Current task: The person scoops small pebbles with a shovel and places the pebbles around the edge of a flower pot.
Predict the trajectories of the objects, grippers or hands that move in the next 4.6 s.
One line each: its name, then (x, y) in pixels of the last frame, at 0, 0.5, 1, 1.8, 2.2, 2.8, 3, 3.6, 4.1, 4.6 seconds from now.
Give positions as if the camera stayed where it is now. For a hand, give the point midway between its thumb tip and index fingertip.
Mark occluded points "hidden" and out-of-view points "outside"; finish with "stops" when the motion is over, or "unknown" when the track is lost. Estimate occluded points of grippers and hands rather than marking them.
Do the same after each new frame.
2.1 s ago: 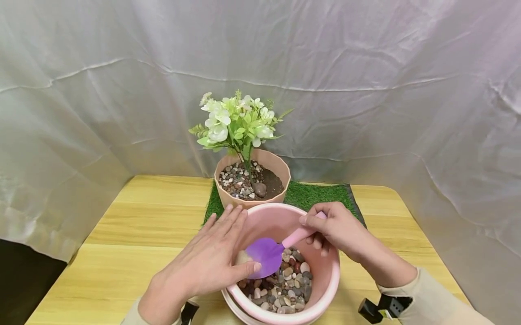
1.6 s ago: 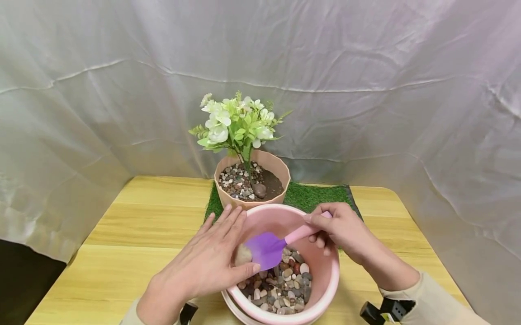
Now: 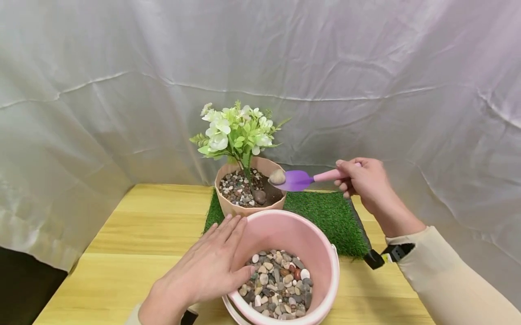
purple shovel with pink handle: (310, 179) (303, 173) (299, 170) (292, 173) (303, 174) (309, 216) (310, 230) hidden hidden hidden
large round beige stone: (277, 176) (273, 172) (272, 173) (264, 185) stops
right hand: (337, 168) (324, 161) (319, 160) (306, 159) (327, 157) (328, 200) (323, 214) (305, 244) stops

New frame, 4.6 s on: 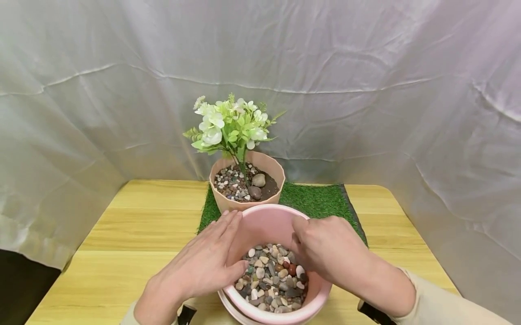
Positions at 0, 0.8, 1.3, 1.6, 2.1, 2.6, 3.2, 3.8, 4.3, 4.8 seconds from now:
purple shovel with pink handle: hidden (292, 241) (299, 251) (296, 252) (292, 254) (278, 267) (280, 267) (281, 267) (283, 258) (294, 246)
scoopful of white and gray pebbles: hidden hidden hidden (280, 272) (277, 276) (265, 292) (264, 293) (261, 292) (253, 283) (260, 262)
right hand: (298, 241) (302, 239) (301, 238) (299, 236) (296, 235) (283, 246) (288, 244) (293, 242) (299, 232) (318, 223)

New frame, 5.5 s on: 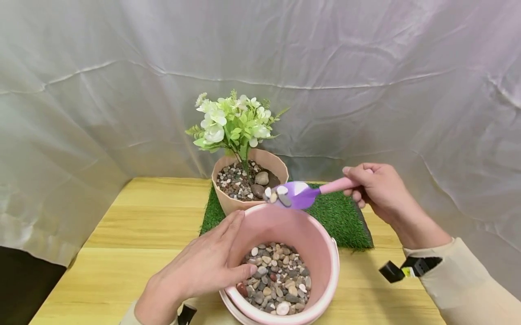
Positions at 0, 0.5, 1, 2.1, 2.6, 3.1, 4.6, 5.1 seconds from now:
purple shovel with pink handle: (316, 191) (302, 164) (297, 162) (297, 153) (299, 151) (300, 151) (303, 225) (295, 237)
scoopful of white and gray pebbles: (278, 195) (273, 169) (270, 169) (273, 158) (275, 157) (268, 173) stops
right hand: (341, 175) (325, 149) (317, 151) (318, 136) (313, 130) (313, 129) (317, 210) (303, 229)

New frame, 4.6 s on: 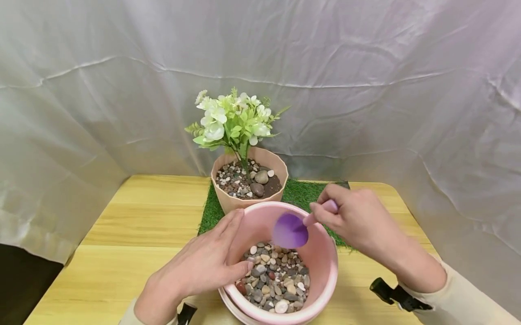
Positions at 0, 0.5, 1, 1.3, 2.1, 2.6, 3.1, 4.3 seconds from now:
purple shovel with pink handle: (303, 224) (294, 236) (286, 238) (279, 237) (278, 245) (278, 246) (280, 243) (274, 253)
right hand: (317, 209) (303, 227) (297, 233) (290, 238) (291, 238) (287, 241) (295, 239) (286, 239)

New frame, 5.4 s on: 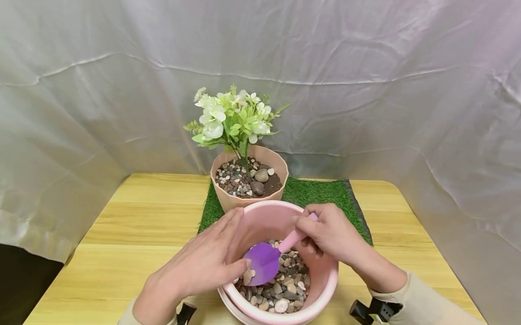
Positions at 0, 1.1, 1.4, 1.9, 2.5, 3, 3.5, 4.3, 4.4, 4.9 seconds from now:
purple shovel with pink handle: (278, 252) (293, 235) (307, 221) (317, 177) (321, 164) (317, 156) (314, 157) (307, 184) (305, 195) (304, 231)
scoopful of small cream and tan pebbles: (248, 274) (253, 246) (262, 229) (279, 178) (288, 169) (283, 170) (273, 184) stops
right hand: (299, 228) (323, 215) (335, 203) (349, 163) (349, 148) (337, 145) (333, 144) (337, 165) (331, 175) (313, 213)

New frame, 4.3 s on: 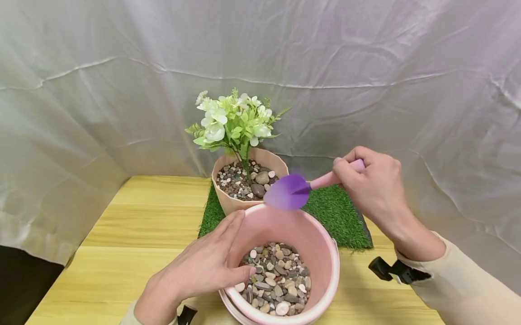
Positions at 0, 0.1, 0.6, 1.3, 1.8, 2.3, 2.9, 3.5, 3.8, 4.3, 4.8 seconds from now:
purple shovel with pink handle: (308, 186) (306, 197) (305, 233) (300, 241) (291, 243) (278, 255) (273, 256) (272, 255) (272, 256) (271, 259) (271, 261)
small oval beige pebble: hidden hidden hidden hidden hidden (261, 276) (250, 278) (249, 277) (249, 281) (252, 279) (252, 283)
right hand: (337, 168) (332, 178) (314, 215) (307, 229) (300, 230) (288, 233) (280, 232) (279, 236) (281, 240) stops

